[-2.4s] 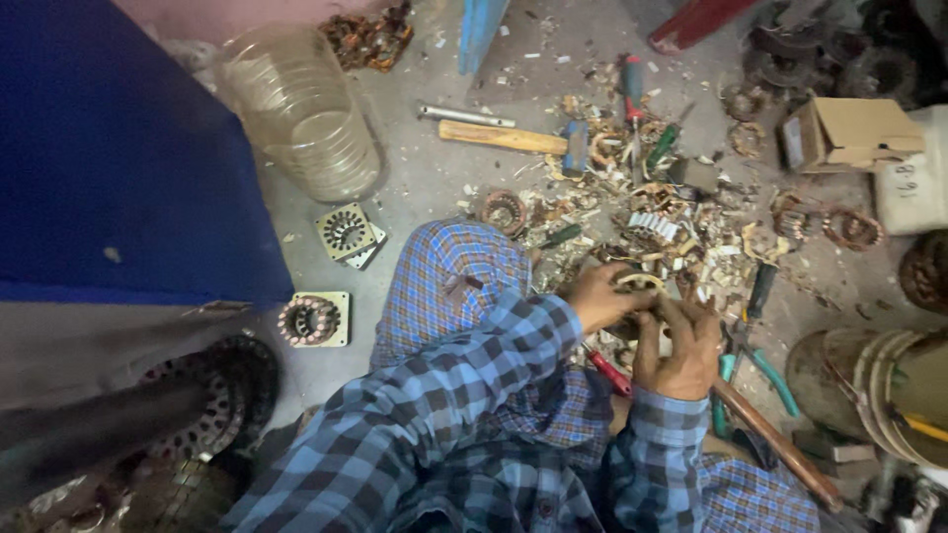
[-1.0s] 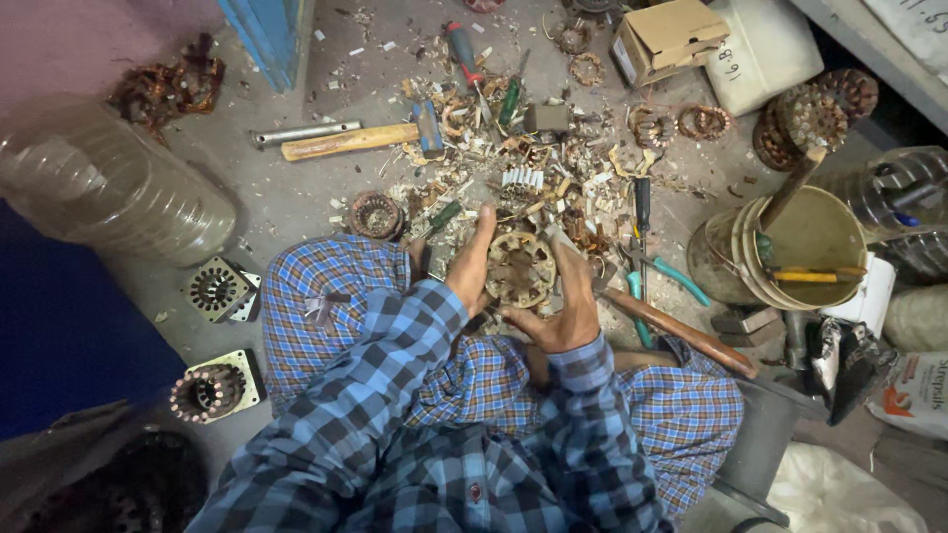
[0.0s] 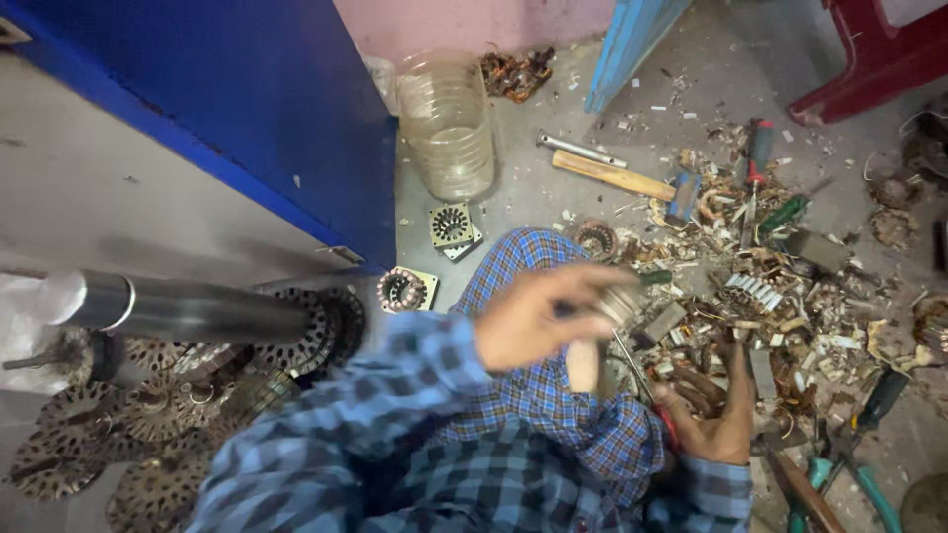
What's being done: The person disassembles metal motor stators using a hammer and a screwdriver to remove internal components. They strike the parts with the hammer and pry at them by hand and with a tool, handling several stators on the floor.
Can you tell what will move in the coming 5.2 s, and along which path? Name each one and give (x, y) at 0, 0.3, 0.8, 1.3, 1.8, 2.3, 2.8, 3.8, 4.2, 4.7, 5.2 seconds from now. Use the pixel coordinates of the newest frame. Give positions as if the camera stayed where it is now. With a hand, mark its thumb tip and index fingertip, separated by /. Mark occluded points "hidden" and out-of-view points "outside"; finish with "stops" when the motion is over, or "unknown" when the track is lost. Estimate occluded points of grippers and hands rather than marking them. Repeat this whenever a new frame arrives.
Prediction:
round stator with cream plastic insulation: (610, 306) (428, 182) (452, 205) (465, 217) stops
round stator with copper windings: (595, 238) (595, 238) (595, 238) (595, 238) (611, 240) (626, 241) (659, 241) (687, 309) (690, 323) (705, 333) (718, 384)
long red-handled screwdriver: (641, 385) (641, 385) (641, 385) (641, 385) (673, 375) (690, 381) (697, 385) (784, 458) (777, 455) (874, 458) (815, 426)
left hand: (600, 330)/(619, 287) (448, 216)/(449, 165) (456, 237)/(457, 213) (583, 238)/(585, 217) (630, 287)/(628, 265) (637, 284)/(633, 258) (695, 264)/(688, 230) (678, 264)/(709, 281) (687, 273)/(720, 288) (706, 278)/(754, 301) (742, 305)/(784, 349)
right hand: (662, 392)/(739, 343) (676, 376)/(720, 341) (683, 378)/(729, 349) (664, 390)/(693, 362) (653, 397)/(666, 373) (657, 402)/(666, 381) (666, 411)/(672, 393) (757, 526)/(776, 506) outside/(770, 516) (788, 524)/(797, 519) (748, 426)/(739, 433)

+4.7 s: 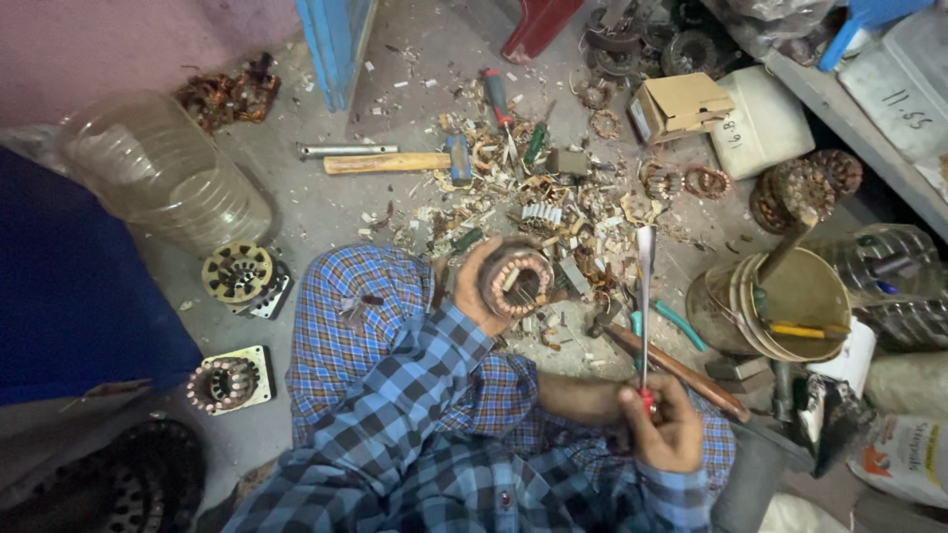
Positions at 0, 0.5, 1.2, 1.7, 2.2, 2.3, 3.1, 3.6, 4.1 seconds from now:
round stator with copper windings: (515, 280) (544, 315) (507, 273) (495, 267) (502, 277) (501, 275) (487, 269) (467, 271) (448, 255)
long red-handled screwdriver: (646, 333) (598, 336) (580, 339) (562, 393) (587, 390) (586, 388) (537, 378) (522, 381) (662, 360)
left hand: (493, 240)/(533, 243) (527, 251)/(569, 267) (456, 239)/(498, 237) (459, 238)/(490, 235) (478, 240)/(500, 238) (477, 241)/(502, 238) (465, 234)/(488, 236) (445, 238)/(470, 237) (413, 226)/(447, 223)
right hand: (625, 394)/(629, 386) (573, 338)/(571, 346) (561, 395)/(574, 354) (595, 460)/(589, 430) (616, 458)/(618, 421) (615, 453)/(613, 416) (559, 451)/(565, 420) (531, 444)/(540, 416) (672, 381)/(680, 365)

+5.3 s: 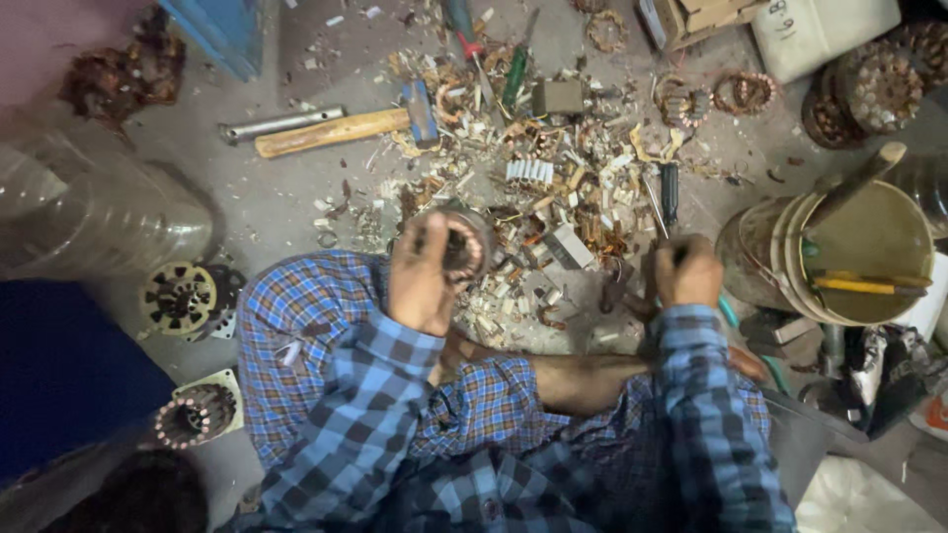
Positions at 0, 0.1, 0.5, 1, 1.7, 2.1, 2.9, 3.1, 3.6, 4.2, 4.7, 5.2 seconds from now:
round stator with copper windings: (456, 246) (478, 254) (521, 279) (619, 268) (632, 261) (633, 263) (593, 267) (610, 268) (620, 265) (541, 264) stops
long red-handled screwdriver: (662, 230) (664, 232) (680, 272) stops
small grey metal block: (485, 266) (485, 266) (485, 266) (485, 266) (485, 266) (485, 266) (472, 242) (476, 240) (498, 250) (503, 248) hidden hidden
left hand: (438, 214)/(448, 208) (466, 228)/(469, 218) (520, 256)/(520, 243) (468, 229)/(466, 217) (529, 297)/(525, 282) (538, 266)/(543, 248) (481, 248)/(446, 232) (482, 249)/(466, 231) (501, 255)/(491, 238) (525, 254)/(499, 231) (526, 259)/(512, 235) (526, 257)/(512, 237)
right hand: (661, 244)/(670, 243) (660, 253)/(659, 240) (524, 335)/(577, 239) (583, 294)/(648, 241) (603, 287)/(663, 243) (602, 288)/(664, 244) (567, 296)/(620, 242) (581, 291)/(636, 243) (590, 292)/(648, 240) (528, 302)/(573, 234) (580, 283)/(606, 239) (570, 278)/(589, 260)

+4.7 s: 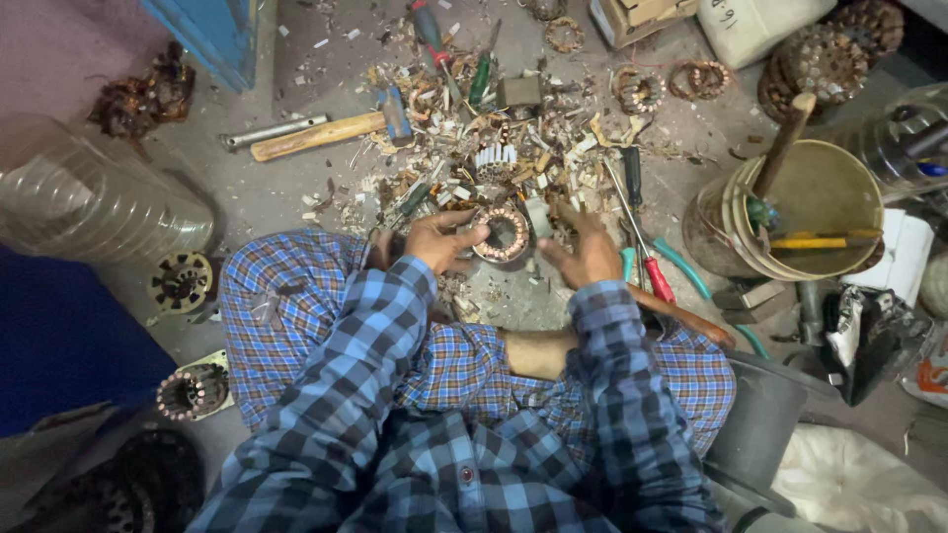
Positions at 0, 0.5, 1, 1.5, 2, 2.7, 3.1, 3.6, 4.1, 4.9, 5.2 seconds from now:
ball-peen hammer with brown handle: (655, 305) (655, 305) (655, 305) (655, 305) (655, 305) (660, 300) (597, 260) (555, 263) (548, 261) (621, 284) (622, 285)
grey laminated metal block: (538, 218) (540, 223) (536, 232) (533, 244) stops
left hand: (482, 233)/(473, 215) (484, 233)/(475, 218) (488, 235)/(475, 218) (488, 246)/(486, 233) (479, 246)/(478, 234) (487, 228)/(487, 215) (489, 230)/(488, 218) (488, 234)/(491, 225) (490, 235)/(491, 225) (527, 240)/(526, 228) (533, 238)/(536, 227)
right hand: (534, 251)/(559, 211) (531, 252)/(550, 236) (525, 263)/(544, 243) (535, 269)/(544, 240) (591, 295)/(585, 272) (613, 293)/(619, 275) (584, 262)/(591, 228) (543, 258)/(527, 216) (540, 260)/(525, 218) (611, 278)/(626, 236) (614, 282)/(627, 237)

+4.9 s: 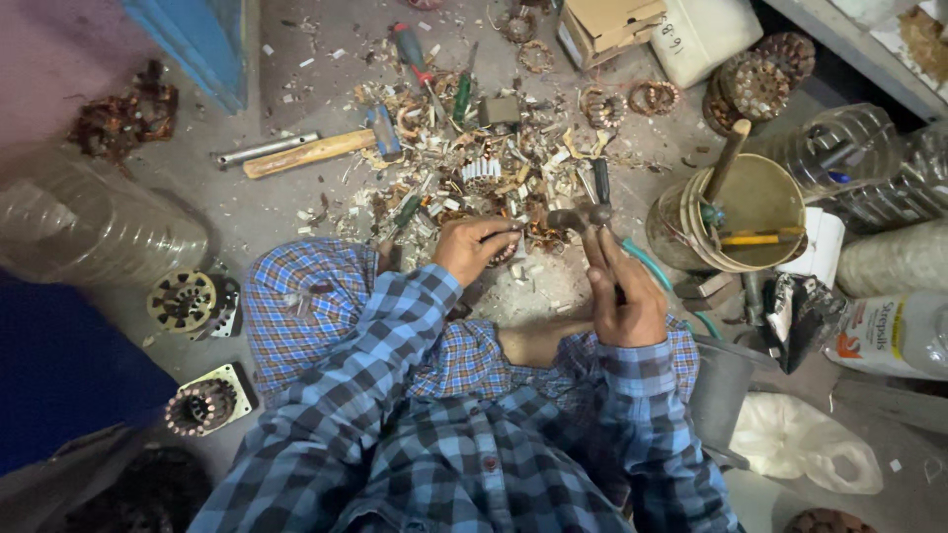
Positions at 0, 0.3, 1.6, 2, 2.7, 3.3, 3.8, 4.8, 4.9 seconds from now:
ball-peen hammer with brown handle: (607, 274) (610, 274) (584, 280) (607, 286) (607, 335) (601, 293) (607, 276) (629, 273) (594, 281)
left hand: (513, 238)/(512, 227) (518, 236)/(520, 226) (520, 242)/(522, 230) (527, 245)/(531, 233) (528, 239)/(525, 227) (526, 245)/(530, 234) (526, 244)/(527, 233) stops
right hand: (596, 269)/(608, 230) (600, 273)/(610, 231) (580, 287)/(567, 242) (590, 284)/(600, 249) (572, 320)/(566, 289) (588, 292)/(598, 256) (593, 279)/(595, 242) (611, 277)/(608, 238) (600, 285)/(596, 246)

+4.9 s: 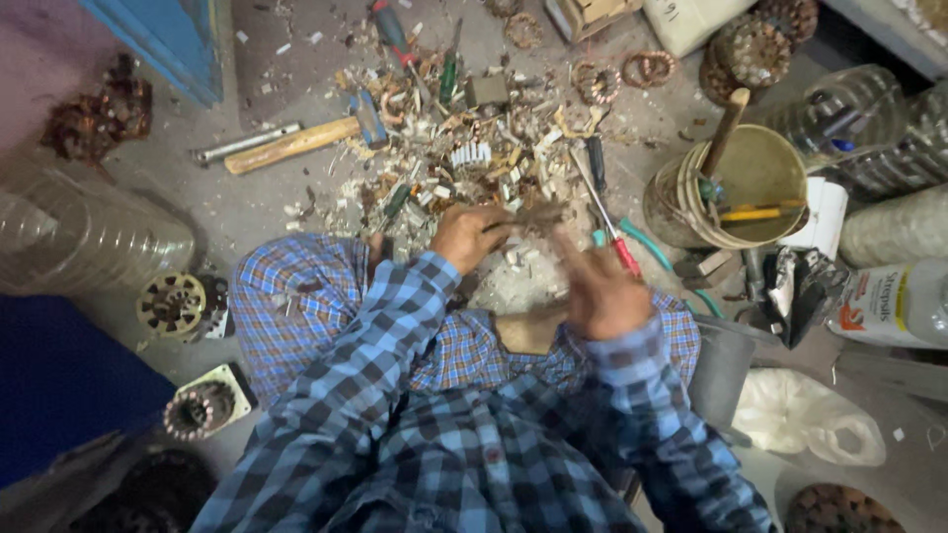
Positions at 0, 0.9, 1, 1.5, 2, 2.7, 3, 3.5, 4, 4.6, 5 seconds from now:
round stator with copper windings: hidden (497, 238) (495, 235) (478, 226) (478, 230) (485, 234) stops
ball-peen hammer with brown handle: (581, 271) (597, 308) (597, 307) (599, 311) (599, 311) (599, 311) (599, 311) (599, 302) (577, 251) (615, 253) (621, 252)
left hand: (511, 234)/(511, 224) (518, 234)/(516, 222) (518, 234)/(518, 223) (466, 251)/(464, 188) (456, 243)/(474, 195) (487, 236)/(498, 207) (506, 217)/(502, 209) (511, 221)/(507, 215) (514, 221)/(509, 213) (514, 223)/(511, 214) (506, 210)/(502, 202)
right hand: (589, 272)/(584, 233) (559, 296)/(540, 283) (558, 295)/(540, 283) (508, 221)/(513, 210) (513, 207)/(518, 194) (504, 213)/(509, 203) (533, 250)/(543, 215) (579, 301)/(575, 288) (573, 269)/(580, 222) (589, 269)/(582, 225) (619, 274)/(634, 228)

